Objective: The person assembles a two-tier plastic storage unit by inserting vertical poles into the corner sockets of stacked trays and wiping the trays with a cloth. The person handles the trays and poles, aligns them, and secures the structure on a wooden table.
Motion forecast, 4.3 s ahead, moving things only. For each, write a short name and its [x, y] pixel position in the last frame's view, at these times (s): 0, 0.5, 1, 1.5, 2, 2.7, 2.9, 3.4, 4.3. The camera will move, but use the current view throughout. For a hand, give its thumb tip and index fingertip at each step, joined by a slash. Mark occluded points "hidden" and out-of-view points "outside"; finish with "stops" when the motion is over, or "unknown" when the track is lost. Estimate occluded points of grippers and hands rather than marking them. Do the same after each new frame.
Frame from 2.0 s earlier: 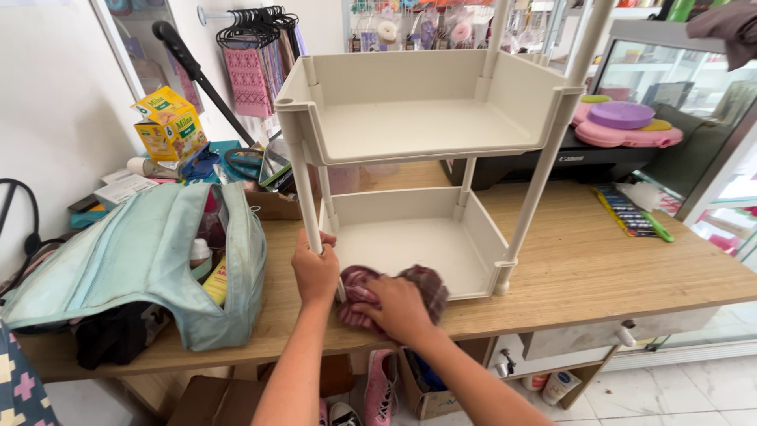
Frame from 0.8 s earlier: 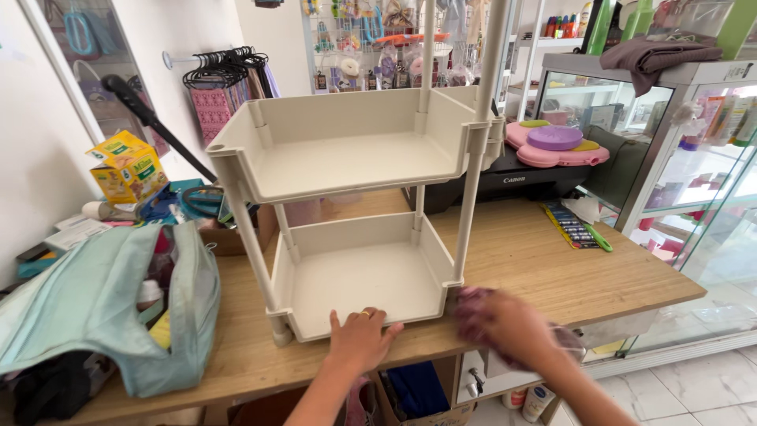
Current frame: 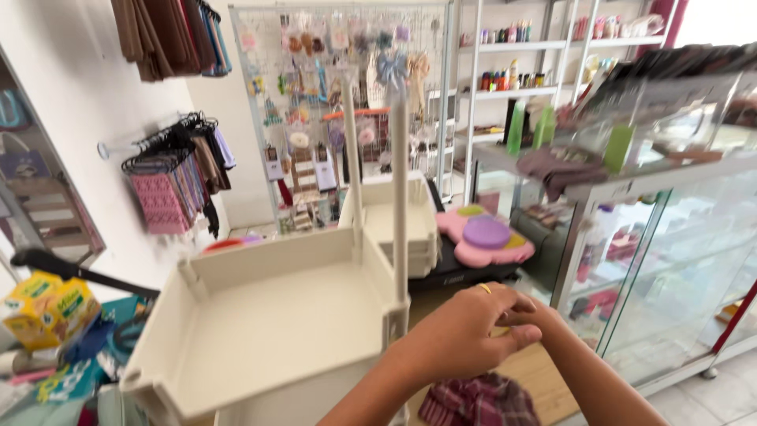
white plastic pole: hidden hidden [393, 180] [393, 180] [397, 181] [402, 183] [417, 143] [510, 154] [484, 265]
white plastic pole: hidden hidden [387, 177] [387, 177] [392, 179] [397, 181] [413, 141] [504, 152] [464, 254]
left hand: [539, 336]/[533, 309] [496, 117]/[488, 114] [485, 132]/[461, 130] [449, 156]/[418, 155] [393, 156]/[378, 162] [401, 154]/[397, 164] [415, 155]/[407, 164] [486, 228]/[478, 230] [473, 325]/[465, 328]
right hand: [494, 294]/[480, 287] [502, 209]/[496, 201] [468, 202]/[465, 201] [419, 215]/[413, 212] [374, 233]/[367, 232] [380, 227]/[371, 224] [398, 157]/[396, 160] [477, 157]/[478, 167] [494, 411]/[471, 380]

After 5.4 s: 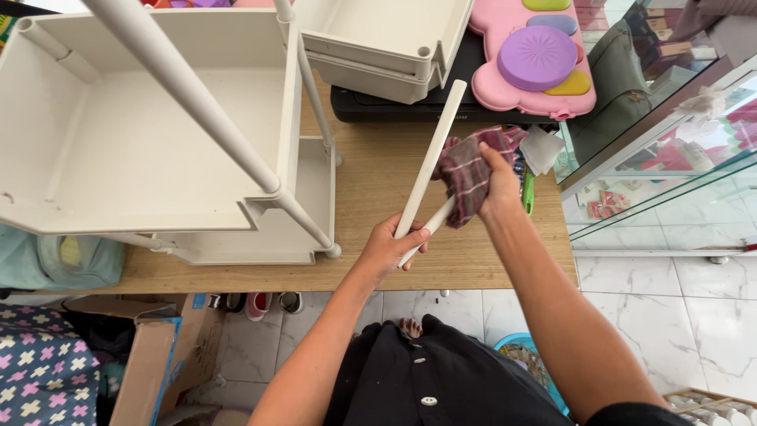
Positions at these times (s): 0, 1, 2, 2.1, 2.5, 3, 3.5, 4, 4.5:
maroon plaid cloth: [473, 169] [449, 201] [471, 242] [475, 243] [503, 245] [502, 196] [465, 181] [505, 148] [474, 191]
white plastic pole: [440, 218] [466, 190] [471, 183] [471, 181] [434, 149] [422, 238] hidden hidden hidden
white plastic pole: [431, 160] [434, 164] [436, 82] [416, 84] [403, 112] [429, 85] [503, 157] [491, 194] [498, 159]
left hand: [428, 231]/[426, 228] [427, 225]/[436, 219] [455, 161]/[460, 162] [447, 156]/[454, 157] [428, 143]/[432, 152] [431, 162]/[427, 160] [452, 225]/[445, 210] [440, 246]/[428, 244] [444, 261]/[422, 228]
right hand: [482, 148]/[472, 148] [446, 182]/[444, 170] [463, 230]/[457, 213] [463, 236]/[457, 220] [481, 242]/[468, 223] [505, 180]/[500, 170] [472, 160]/[473, 154] [522, 125]/[518, 124] [479, 169]/[484, 160]

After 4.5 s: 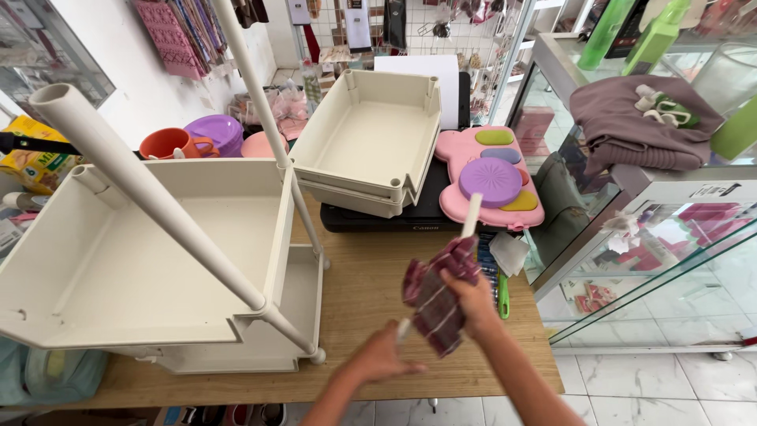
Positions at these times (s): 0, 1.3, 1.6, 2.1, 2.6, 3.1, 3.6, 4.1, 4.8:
maroon plaid cloth: [439, 296] [440, 321] [440, 321] [440, 321] hidden hidden hidden hidden hidden
white plastic pole: hidden [382, 230] [399, 178] outside outside outside outside [35, 207] [41, 200]
white plastic pole: [445, 270] [403, 210] [421, 140] outside outside outside outside [92, 82] [42, 70]
left hand: [419, 365]/[399, 331] [398, 167]/[400, 167] [417, 89]/[396, 85] outside unknown
right hand: [444, 275]/[449, 267] [437, 242]/[423, 241] [427, 182]/[415, 183] outside outside outside outside [67, 99]/[87, 106] [27, 113]/[54, 102]

